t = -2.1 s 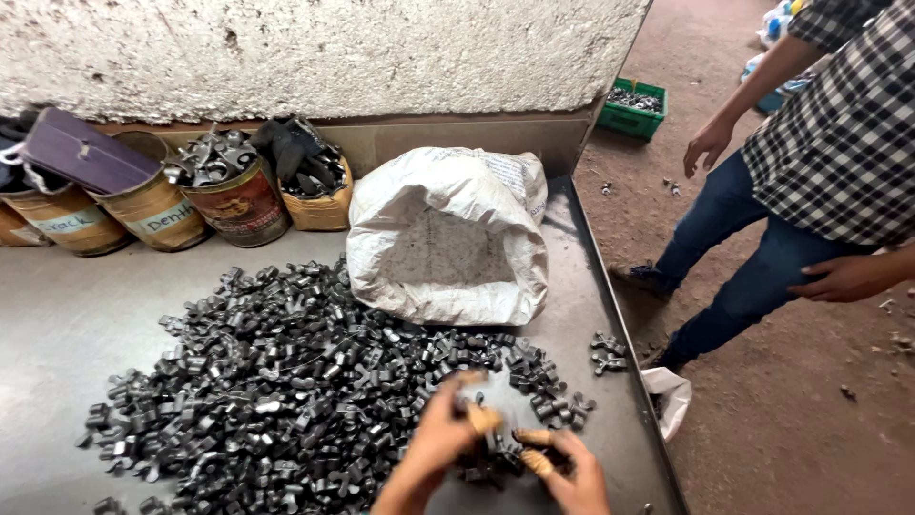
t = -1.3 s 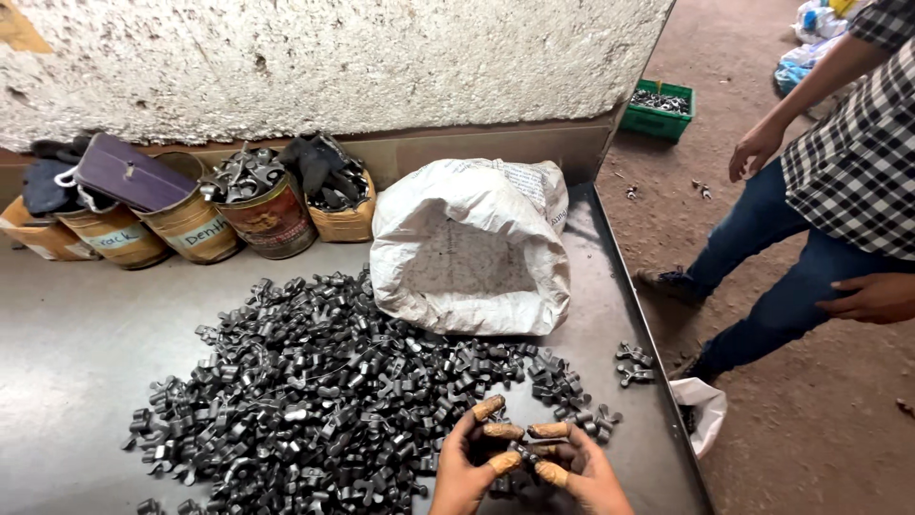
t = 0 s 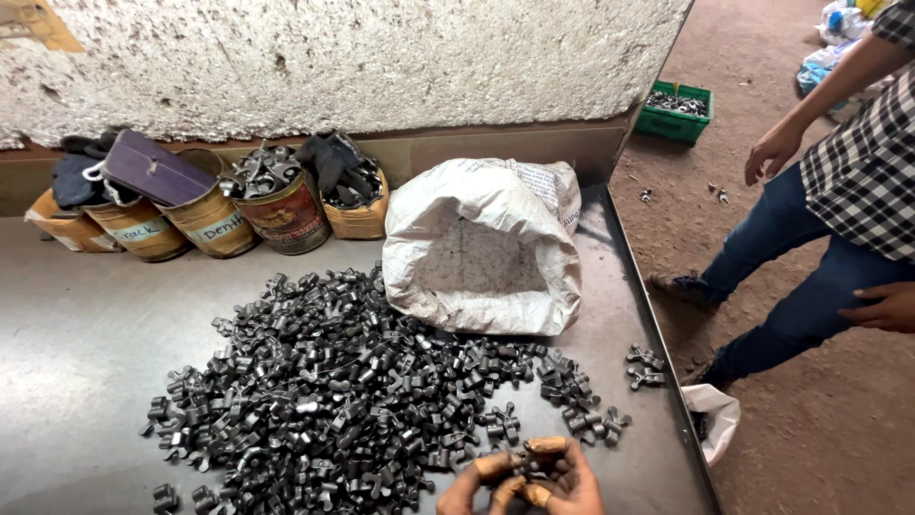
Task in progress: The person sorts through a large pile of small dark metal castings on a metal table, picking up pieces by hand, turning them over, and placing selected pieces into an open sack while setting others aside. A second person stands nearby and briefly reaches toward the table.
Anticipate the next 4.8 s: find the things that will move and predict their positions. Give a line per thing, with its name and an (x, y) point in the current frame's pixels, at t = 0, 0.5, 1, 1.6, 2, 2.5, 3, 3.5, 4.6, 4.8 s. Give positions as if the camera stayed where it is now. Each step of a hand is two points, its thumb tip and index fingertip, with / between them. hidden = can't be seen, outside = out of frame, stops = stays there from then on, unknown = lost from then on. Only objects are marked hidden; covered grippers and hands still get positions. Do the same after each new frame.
small dark metal casting: (526, 465) (543, 474) (546, 457) (643, 430) (653, 400) (650, 355) hidden hidden hidden hidden
handful of dark metal castings: (582, 403) (582, 403) (582, 403) (582, 403) (587, 408) (580, 408) (552, 445) (529, 428) stops
left hand: (512, 479)/(503, 456) (530, 497)/(529, 478) (545, 467)/(529, 451) (645, 462)/(628, 388) (588, 430)/(571, 379) (581, 421)/(585, 390) (564, 442)/(562, 427) (530, 486)/(516, 434) (516, 497)/(506, 463) (516, 497)/(507, 466)
right hand: (530, 486)/(539, 442) (539, 492)/(544, 445) (555, 482)/(573, 439) (661, 441)/(669, 405) (669, 388)/(666, 371) (634, 356)/(651, 351) (608, 485)/(618, 456) (566, 493)/(560, 451) (555, 473)/(542, 460) (556, 474)/(543, 465)

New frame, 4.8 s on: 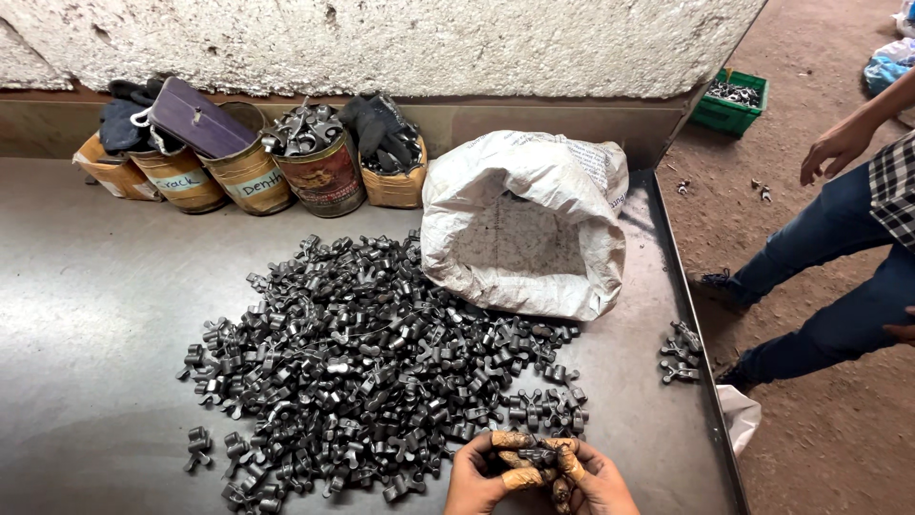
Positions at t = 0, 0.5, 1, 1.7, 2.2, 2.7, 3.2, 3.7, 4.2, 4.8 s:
small dark metal casting: (536, 456) (522, 461) (504, 390) hidden hidden hidden hidden hidden hidden hidden
small dark metal casting: hidden hidden hidden (543, 458) (537, 468) (545, 468) (549, 482) (551, 486) (518, 452) hidden
left hand: (530, 474)/(523, 444) (505, 458)/(517, 449) (517, 392)/(509, 383) (532, 467)/(513, 405) (528, 476)/(506, 421) (541, 491)/(528, 445) (547, 490)/(534, 464) (543, 497)/(530, 458) (522, 447)/(516, 431) (514, 440)/(501, 403)
right hand: (569, 457)/(557, 447) (568, 451)/(547, 447) (583, 428)/(576, 391) (567, 476)/(562, 424) (564, 485)/(554, 443) (572, 467)/(554, 452) (571, 475)/(549, 462) (576, 487)/(548, 469) (555, 470)/(563, 447) (592, 422)/(596, 389)

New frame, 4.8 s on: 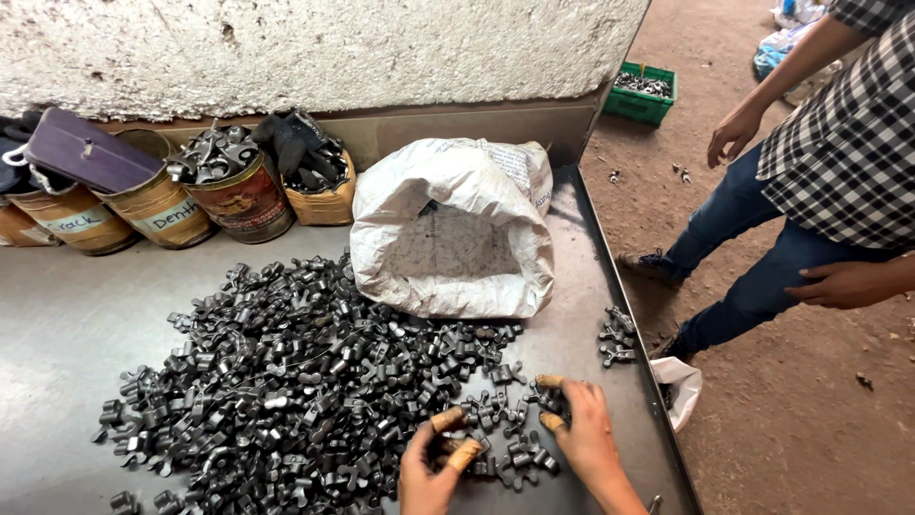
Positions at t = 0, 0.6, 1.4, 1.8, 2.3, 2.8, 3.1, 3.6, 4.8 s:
small dark metal casting: (549, 399) (529, 447) (518, 475) (521, 476) (505, 479) (502, 488) (459, 383) hidden hidden
small dark metal casting: hidden hidden hidden hidden hidden hidden hidden (530, 476) (503, 479)
left hand: (476, 446)/(460, 411) (512, 476)/(497, 430) (513, 495)/(511, 472) (513, 486)/(504, 468) (483, 483)/(482, 474) (494, 470)/(485, 464) (460, 379)/(460, 370) (508, 481)/(494, 422) (502, 486)/(488, 460)
right hand: (549, 415)/(549, 383) (552, 443)/(547, 426) (532, 477)/(510, 456) (535, 476)/(518, 458) (524, 488)/(521, 453) (521, 504)/(525, 484) (553, 492)/(559, 456) (554, 490)/(549, 451) (530, 475)/(526, 463)

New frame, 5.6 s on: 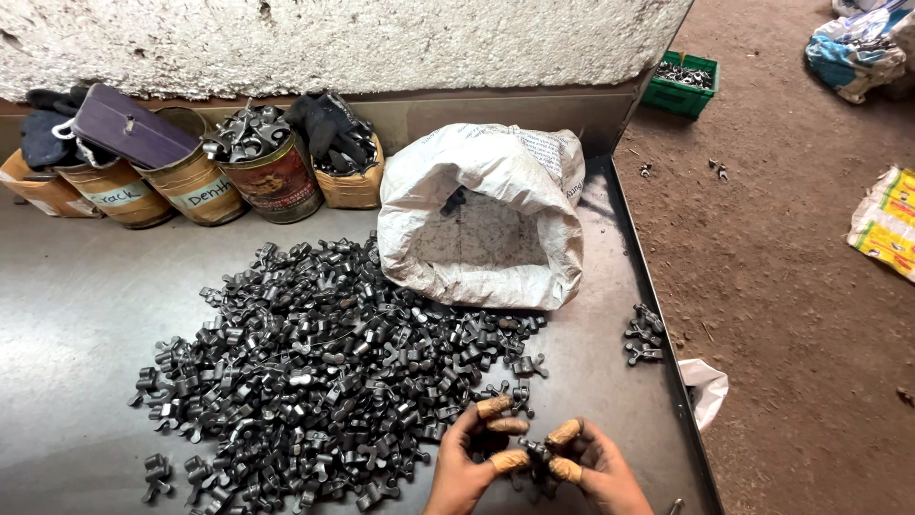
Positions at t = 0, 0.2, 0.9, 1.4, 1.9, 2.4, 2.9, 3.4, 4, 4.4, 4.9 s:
small dark metal casting: (538, 452) (539, 462) (537, 459) (645, 337) hidden hidden hidden hidden hidden hidden hidden
small dark metal casting: hidden hidden hidden hidden (554, 484) (512, 447) (519, 458) (520, 463) (635, 354) hidden hidden
left hand: (521, 456)/(507, 405) (533, 474)/(520, 422) (521, 463)/(505, 445) (496, 494)/(479, 413) (510, 471)/(489, 415) (502, 453)/(497, 441) (502, 453)/(511, 450) (499, 457)/(506, 452) (498, 471)/(471, 399) (497, 471)/(479, 414) (500, 459)/(482, 417)
right hand: (558, 465)/(557, 437) (556, 473)/(549, 449) (549, 470)/(536, 444) (633, 344)/(645, 328) (549, 483)/(554, 461) (534, 465)/(532, 428) (538, 468)/(535, 438) (538, 474)/(547, 447) (618, 362)/(623, 343) (548, 431)/(533, 391) (551, 449)/(558, 411)

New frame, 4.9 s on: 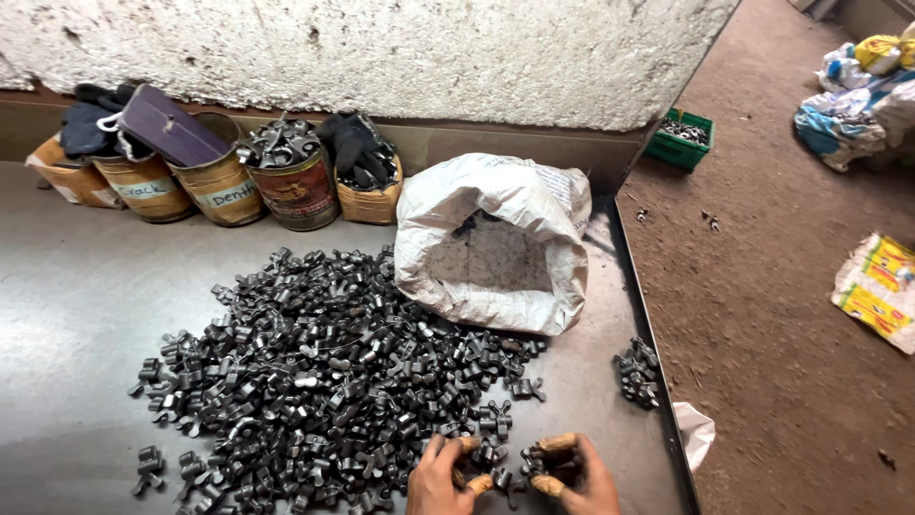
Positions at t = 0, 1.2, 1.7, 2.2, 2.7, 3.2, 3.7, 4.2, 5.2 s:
small dark metal casting: (535, 463) hidden hidden hidden (616, 418) stops
small dark metal casting: hidden hidden hidden hidden (513, 467) (508, 474) (507, 476) (485, 471) hidden
left hand: (489, 482)/(474, 438) (480, 468)/(463, 422) unknown

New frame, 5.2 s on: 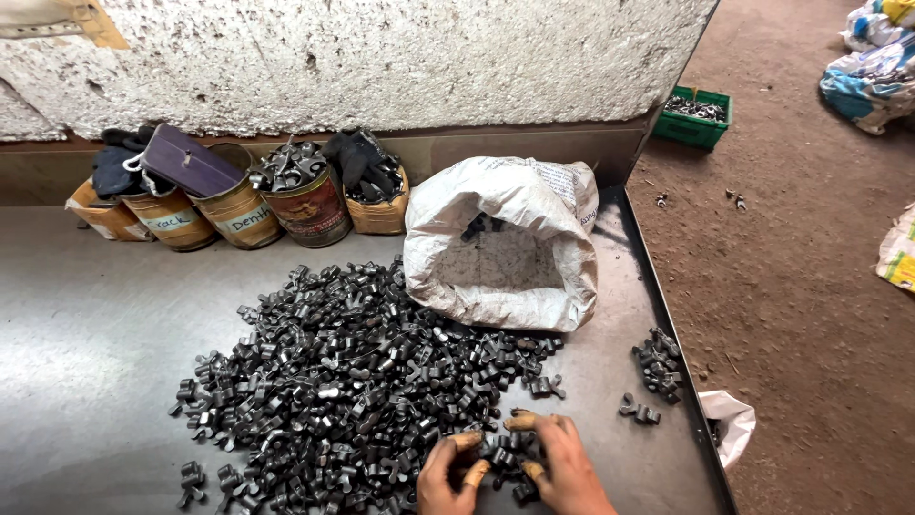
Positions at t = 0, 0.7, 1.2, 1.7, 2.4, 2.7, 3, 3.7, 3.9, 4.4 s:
small dark metal casting: hidden (557, 442) (544, 462) (552, 465) (549, 483) (553, 488) (546, 492) hidden hidden hidden
small dark metal casting: hidden hidden hidden hidden hidden hidden hidden (524, 454) (531, 470) (531, 477)
left hand: (488, 467)/(477, 434) (514, 489)/(498, 439) (501, 452)/(517, 449) (501, 455)/(521, 461) (539, 499)/(529, 466) (538, 503)/(529, 478) (534, 512)/(528, 485) (493, 446)/(485, 410) (512, 479)/(497, 427) (514, 492)/(499, 442)
right hand: (535, 466)/(531, 418) (564, 458)/(554, 422) (576, 468)/(572, 441) (581, 465)/(567, 445) (581, 469)/(558, 460) (580, 471)/(558, 466) (568, 479)/(552, 480) (532, 464)/(538, 442) (554, 480)/(551, 453) (557, 489)/(551, 459)

